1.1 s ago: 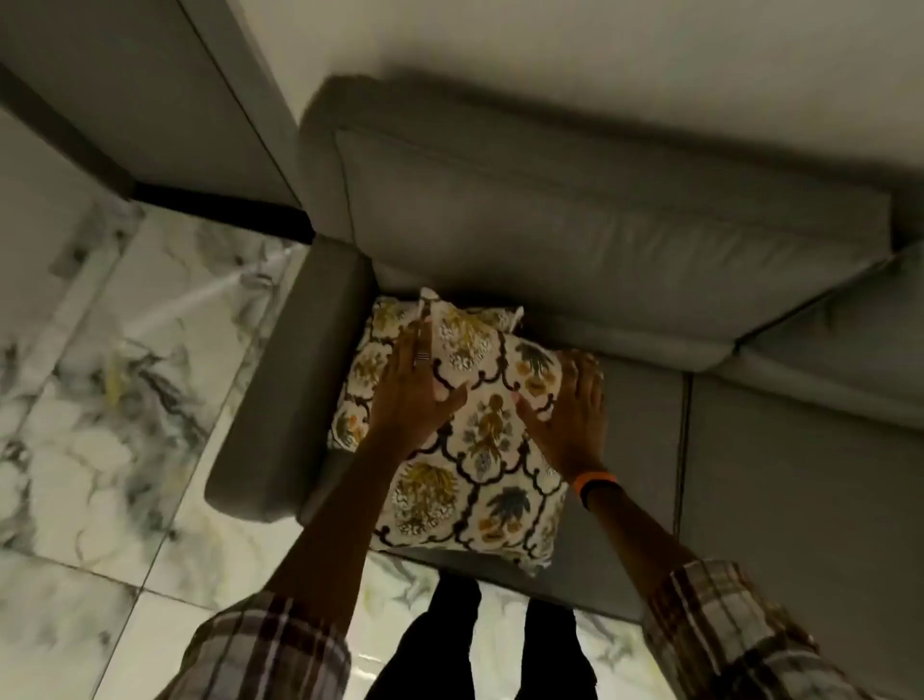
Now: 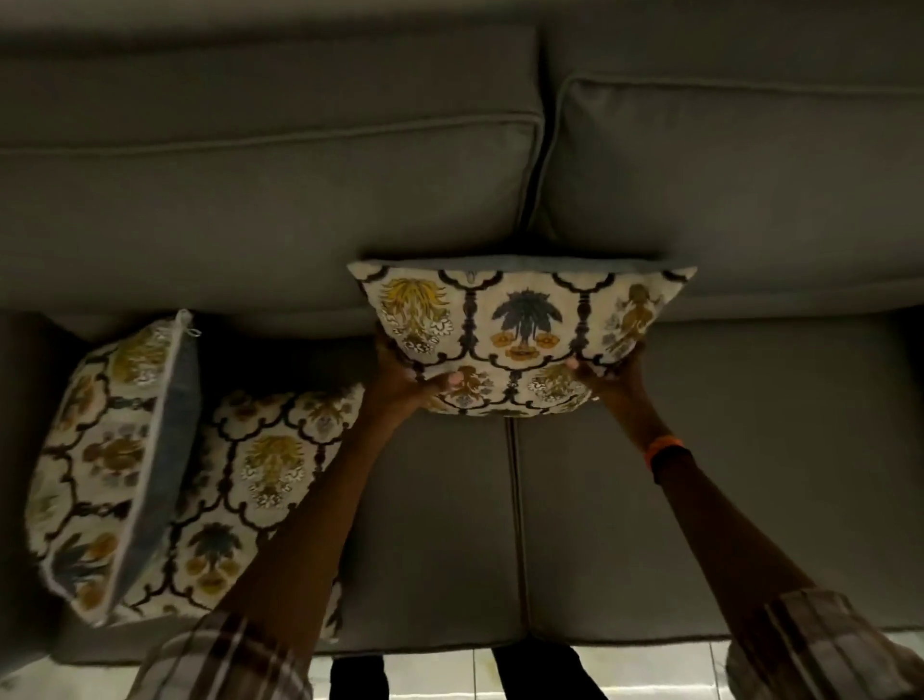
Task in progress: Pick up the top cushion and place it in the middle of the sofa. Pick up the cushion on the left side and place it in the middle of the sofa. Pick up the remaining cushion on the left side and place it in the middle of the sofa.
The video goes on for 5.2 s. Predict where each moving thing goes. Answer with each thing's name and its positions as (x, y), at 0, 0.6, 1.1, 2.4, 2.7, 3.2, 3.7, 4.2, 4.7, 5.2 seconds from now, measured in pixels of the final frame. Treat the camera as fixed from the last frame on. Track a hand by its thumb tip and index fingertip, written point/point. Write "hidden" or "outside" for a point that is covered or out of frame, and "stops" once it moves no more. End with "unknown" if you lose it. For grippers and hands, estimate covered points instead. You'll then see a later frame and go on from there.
floral patterned cushion: (520, 332) (476, 329) stops
floral patterned cushion: (115, 462) (115, 462) (166, 454) (661, 400) (834, 328) (885, 324) (876, 316) (840, 334) stops
floral patterned cushion: (245, 498) (245, 498) (245, 498) (245, 498) (245, 498) (245, 498) (245, 498) (245, 498) (245, 498) (163, 464)
left hand: (455, 379)/(401, 318) (344, 403)/(286, 359) (48, 493)/(30, 489) (716, 469)/(631, 367) outside outside outside/(915, 297) (657, 458)/(621, 402) (226, 531)/(202, 490) (109, 500)/(96, 455)
right hand: (572, 370)/(606, 319) (465, 421)/(503, 403) (66, 469)/(142, 433) (820, 464)/(794, 437) outside/(917, 380) outside outside (719, 448)/(757, 423) (295, 485)/(340, 445) (195, 462)/(239, 414)

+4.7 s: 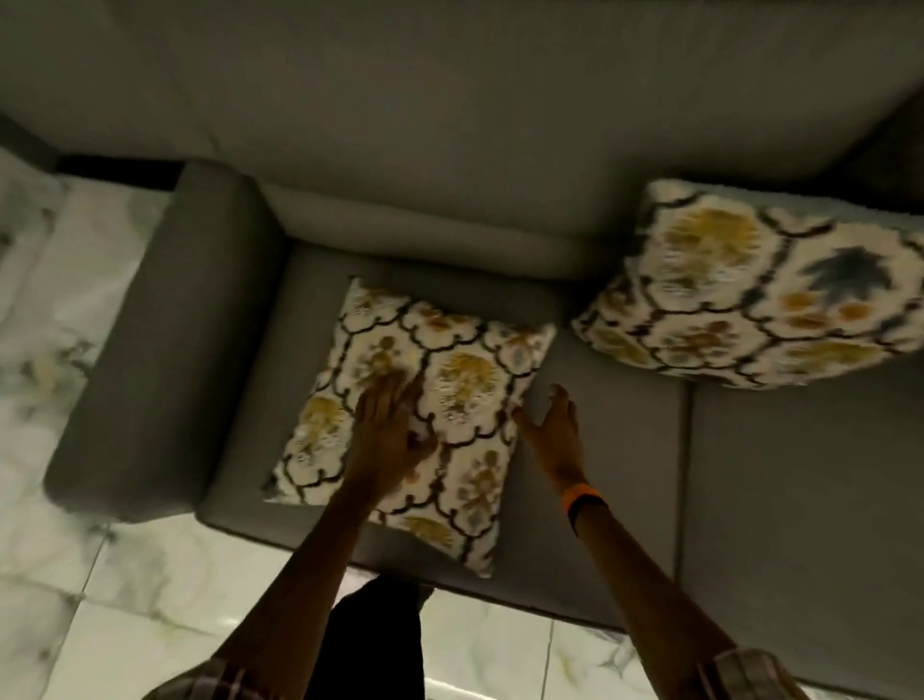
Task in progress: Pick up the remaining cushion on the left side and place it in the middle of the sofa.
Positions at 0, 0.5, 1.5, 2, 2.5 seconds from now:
floral patterned cushion: (780, 289) (780, 289) (780, 289) (874, 293) (839, 281)
floral patterned cushion: (419, 419) (409, 348) (359, 229) stops
left hand: (439, 433)/(411, 386) (344, 368)/(325, 323) (441, 395)/(400, 348) (729, 348)/(686, 260) (716, 326)/(677, 265)
right hand: (510, 407)/(552, 380) (448, 350)/(486, 315) (504, 376)/(562, 342) (879, 364)/outside (854, 336)/(921, 288)

